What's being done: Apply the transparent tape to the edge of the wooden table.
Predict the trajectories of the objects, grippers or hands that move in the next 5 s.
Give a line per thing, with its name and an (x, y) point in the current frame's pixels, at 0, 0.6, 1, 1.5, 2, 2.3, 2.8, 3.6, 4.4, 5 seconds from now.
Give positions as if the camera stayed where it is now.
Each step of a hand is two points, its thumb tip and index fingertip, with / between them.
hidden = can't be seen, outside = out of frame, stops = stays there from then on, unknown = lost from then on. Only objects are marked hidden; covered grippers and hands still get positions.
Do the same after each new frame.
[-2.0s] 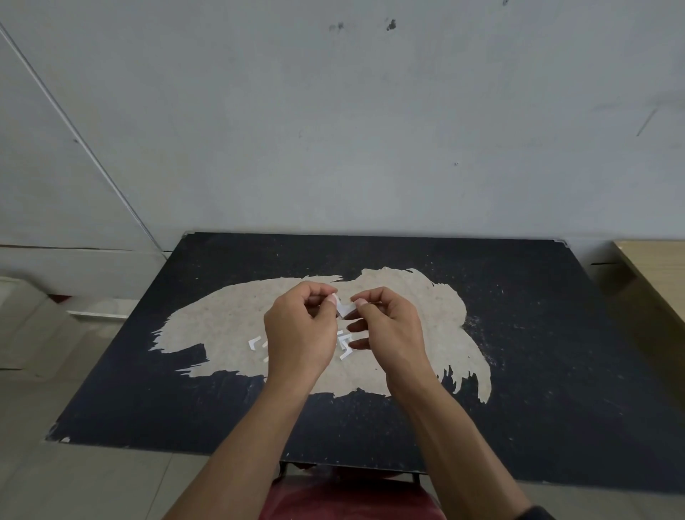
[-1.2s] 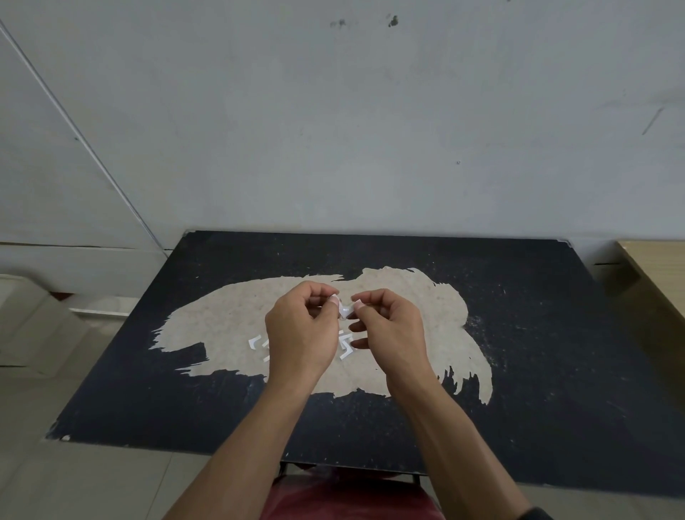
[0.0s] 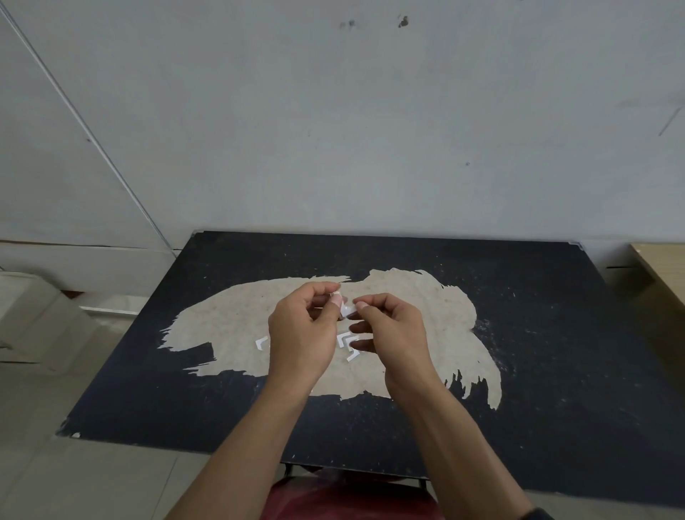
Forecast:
clear L-shaped adhesive corner piece: (345, 308) (345, 304) (342, 302) (339, 307) (336, 312) (331, 315) (329, 319) (324, 312) (264, 274) (286, 285)
left hand: (333, 294)/(336, 283) (338, 296)/(346, 283) (336, 298)/(346, 285) (337, 302)/(344, 295) (334, 308)/(338, 297) (330, 310)/(326, 286) (329, 311)/(325, 282) (318, 302)/(317, 268) (259, 263)/(265, 237) (286, 268)/(291, 262)
right hand: (360, 306)/(352, 305) (352, 296)/(353, 282) (346, 301)/(343, 299) (347, 307)/(343, 309) (348, 311)/(341, 313) (342, 313)/(337, 313) (338, 313)/(337, 315) (330, 298)/(328, 300) (273, 261)/(270, 265) (295, 267)/(292, 273)

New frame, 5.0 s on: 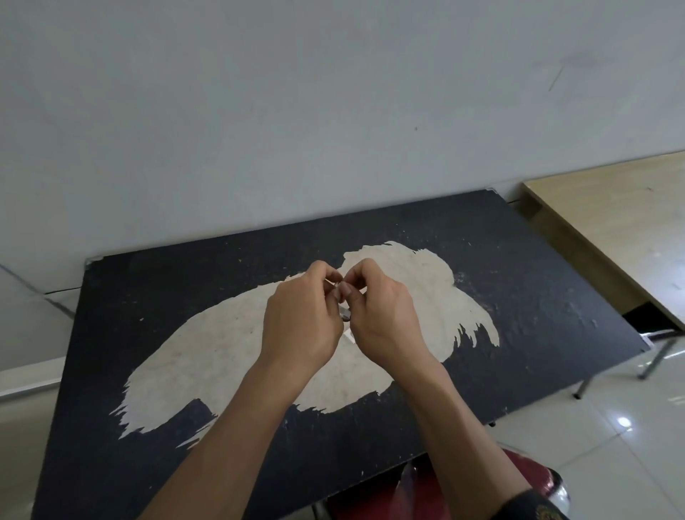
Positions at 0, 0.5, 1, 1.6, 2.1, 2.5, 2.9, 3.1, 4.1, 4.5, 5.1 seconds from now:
clear L-shaped adhesive corner piece: (344, 305) (330, 302) (296, 310) (258, 322) (219, 335) (199, 346) (208, 351) (211, 353) (209, 388) (210, 397) (272, 375)
white L-shaped backing paper: hidden hidden hidden hidden hidden hidden (223, 357) (227, 360) (279, 383) stops
left hand: (340, 284)/(337, 275) (320, 284)/(322, 275) (288, 295)/(292, 283) (248, 310)/(254, 297) (208, 327)/(212, 310) (187, 335)/(194, 320) (191, 342)/(200, 323) (192, 346)/(201, 329) (193, 385)/(201, 370) (195, 395)/(205, 380) (264, 371)/(269, 357)
right hand: (347, 280)/(346, 288) (334, 285)/(333, 288) (299, 294)/(305, 299) (257, 309)/(262, 310) (217, 324)/(221, 319) (202, 333)/(204, 342) (220, 334)/(218, 342) (229, 334)/(226, 342) (284, 381)/(283, 380) (285, 384)/(281, 378) (309, 364)/(310, 362)

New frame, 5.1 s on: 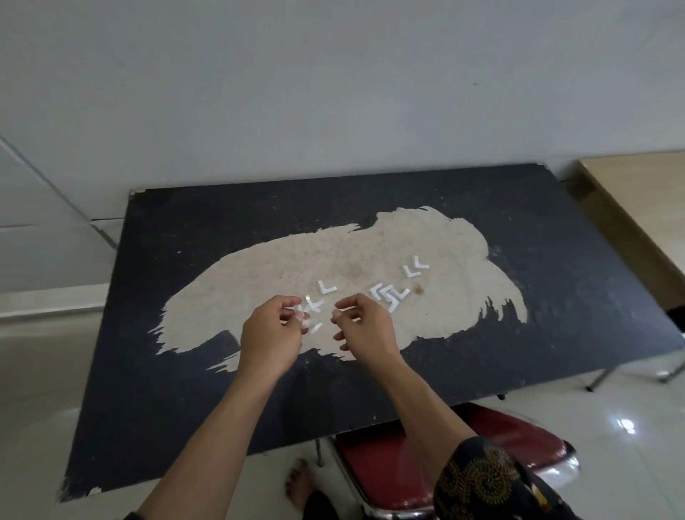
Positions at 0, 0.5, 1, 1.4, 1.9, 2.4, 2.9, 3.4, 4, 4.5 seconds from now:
clear L-shaped adhesive corner piece: (301, 314) (466, 335) outside outside outside outside outside outside outside outside
left hand: (294, 310)/(299, 297) (466, 324)/(466, 322) outside outside outside outside outside outside outside outside
right hand: (337, 310)/(337, 308) (465, 344)/(469, 340) outside outside outside outside outside outside outside outside

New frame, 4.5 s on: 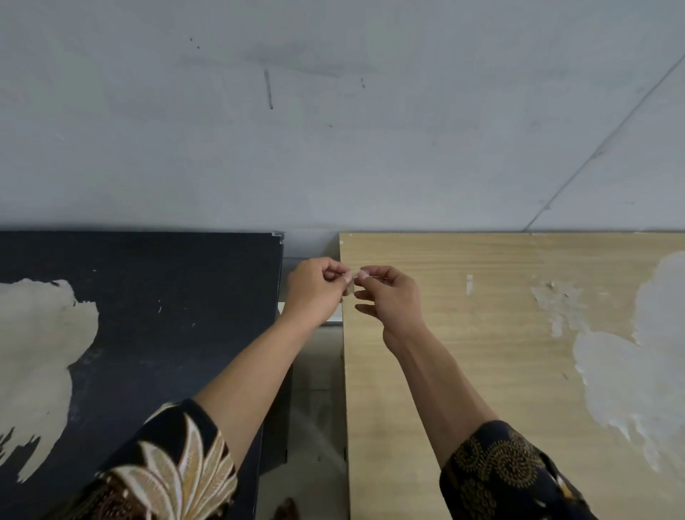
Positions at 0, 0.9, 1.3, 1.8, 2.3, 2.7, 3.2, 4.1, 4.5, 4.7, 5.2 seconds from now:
clear L-shaped adhesive corner piece: (352, 282) (344, 232) stops
left hand: (349, 272)/(350, 271) (339, 233)/(340, 230) (341, 235)/(342, 232) (337, 233)/(336, 231) (339, 235)/(337, 234) stops
right hand: (358, 274)/(361, 274) (349, 229)/(349, 227) stops

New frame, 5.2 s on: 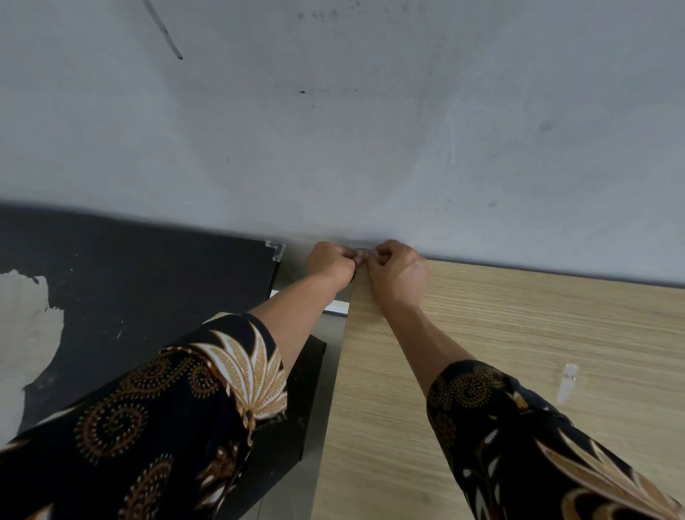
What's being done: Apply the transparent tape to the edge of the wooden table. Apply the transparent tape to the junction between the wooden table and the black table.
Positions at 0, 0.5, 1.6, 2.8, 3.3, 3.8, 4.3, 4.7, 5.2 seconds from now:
left hand: (363, 255)/(360, 255) (367, 259)/(361, 267) (266, 334)/(255, 314) outside outside outside outside outside outside
right hand: (372, 251)/(379, 250) (373, 252)/(380, 250) (341, 296)/(364, 271) outside outside outside outside outside outside

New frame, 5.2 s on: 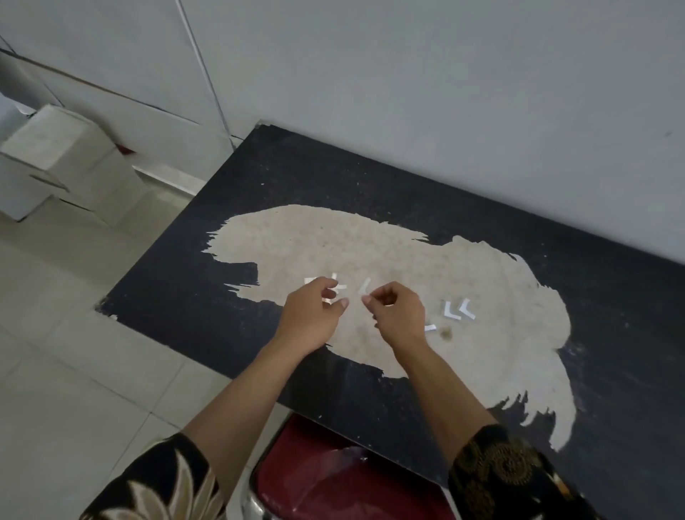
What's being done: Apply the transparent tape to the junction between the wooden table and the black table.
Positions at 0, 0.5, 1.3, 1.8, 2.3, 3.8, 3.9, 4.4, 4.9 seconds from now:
white-backed L-shaped adhesive corner piece: (364, 289) (531, 356) outside (614, 367) (497, 292) (424, 272) (427, 274) (424, 281) (419, 263)
left hand: (346, 297)/(338, 280) (529, 359)/(538, 351) outside (619, 372)/(631, 351) (495, 287)/(504, 280) (420, 264)/(424, 267) (422, 264)/(425, 270) (416, 266)/(422, 276) (412, 246)/(414, 248)
right hand: (364, 295)/(372, 299) (530, 369)/(526, 376) outside (624, 372)/(624, 341) (509, 294)/(502, 268) (427, 290)/(424, 258) (431, 293)/(425, 263) (423, 296)/(418, 273) (423, 276)/(415, 255)

